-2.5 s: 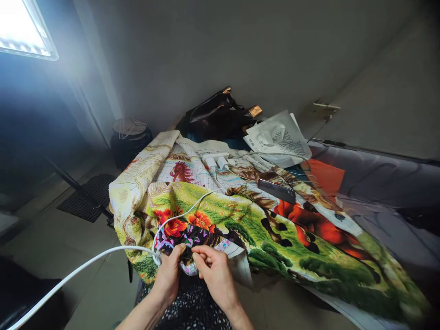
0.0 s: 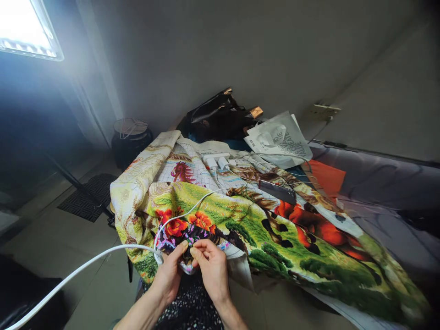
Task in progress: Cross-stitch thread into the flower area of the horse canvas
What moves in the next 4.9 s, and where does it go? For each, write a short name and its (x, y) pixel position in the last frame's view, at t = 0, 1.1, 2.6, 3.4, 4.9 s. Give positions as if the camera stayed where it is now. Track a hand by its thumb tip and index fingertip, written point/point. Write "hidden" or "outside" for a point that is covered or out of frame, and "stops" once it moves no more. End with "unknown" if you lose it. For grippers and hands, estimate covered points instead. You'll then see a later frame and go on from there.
left hand: (187, 241)/(187, 243) (188, 249)/(186, 234) (188, 246)/(186, 251) (185, 242)/(184, 244) (187, 242)/(178, 249)

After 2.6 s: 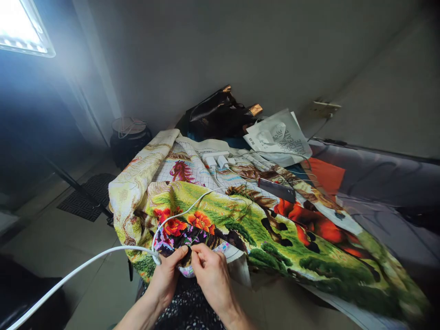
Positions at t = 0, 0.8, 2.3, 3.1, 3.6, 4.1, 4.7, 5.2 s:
needle with green thread: (190, 247) (189, 247) (190, 251) (190, 247) (198, 236) (316, 226) (191, 248) (191, 245)
left hand: (187, 246)/(186, 251) (184, 242)/(184, 243) (186, 242)/(177, 249) (187, 242)/(182, 247) (188, 242)/(185, 234) (186, 242)/(184, 230) (186, 243)/(182, 247) (187, 244)/(184, 251)
right hand: (193, 251)/(188, 255) (195, 251)/(186, 251) (192, 253)/(188, 255) (191, 248)/(191, 249) (208, 230)/(205, 237) (318, 213)/(322, 229) (197, 252)/(188, 252) (198, 247)/(190, 254)

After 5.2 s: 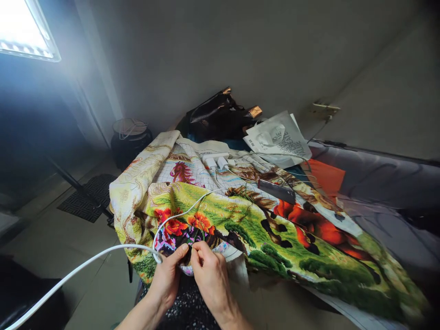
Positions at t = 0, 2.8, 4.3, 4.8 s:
needle with green thread: (190, 246) hidden (198, 311) (195, 242)
left hand: (187, 244)/(184, 251) (186, 253)/(181, 236) (191, 246)/(186, 231) (188, 250)/(185, 237)

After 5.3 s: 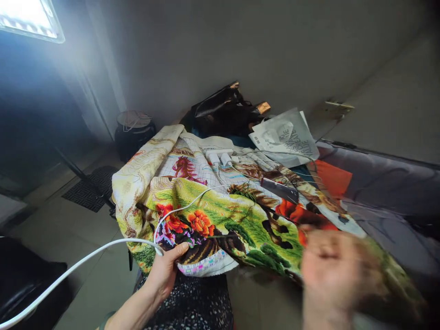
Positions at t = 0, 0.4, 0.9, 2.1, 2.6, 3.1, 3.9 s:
needle with green thread: (193, 242) (191, 247) (190, 247) (189, 252) (188, 251) (191, 247) (292, 221)
left hand: (189, 242)/(184, 225) (187, 242)/(186, 237) (187, 242)/(185, 235) (187, 239)/(181, 245) (188, 239)/(184, 242) (188, 239)/(184, 245) (188, 237)/(181, 225)

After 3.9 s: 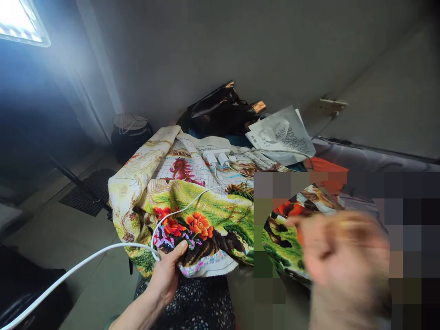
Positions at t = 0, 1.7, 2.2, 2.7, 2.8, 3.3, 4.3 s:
needle with green thread: (289, 221) hidden (245, 288) (257, 299) (239, 297) (216, 293) (188, 241)
left hand: (186, 239)/(179, 228) (186, 242)/(178, 226) (185, 242)/(179, 229) (185, 242)/(181, 231) (178, 243)/(185, 239) (173, 271)/(180, 277) (187, 228)/(183, 227)

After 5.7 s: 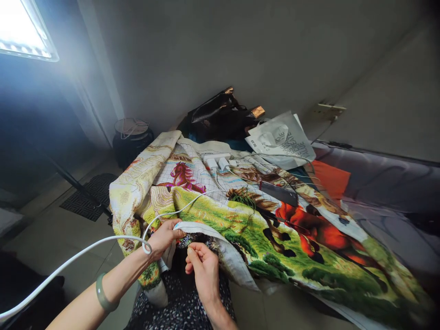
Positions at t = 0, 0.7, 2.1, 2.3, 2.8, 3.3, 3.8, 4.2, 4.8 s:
needle with green thread: (188, 245) (188, 244) (193, 237) (194, 236) (193, 238) (211, 226) (361, 184) (251, 197) hidden
right hand: (187, 245)/(187, 248) (187, 243)/(187, 248) (194, 242)/(193, 238) (198, 240)/(192, 239) (197, 243)/(193, 241) (214, 228)/(211, 231) (414, 152)/(419, 180) (253, 199)/(253, 200) (243, 209)/(239, 207)

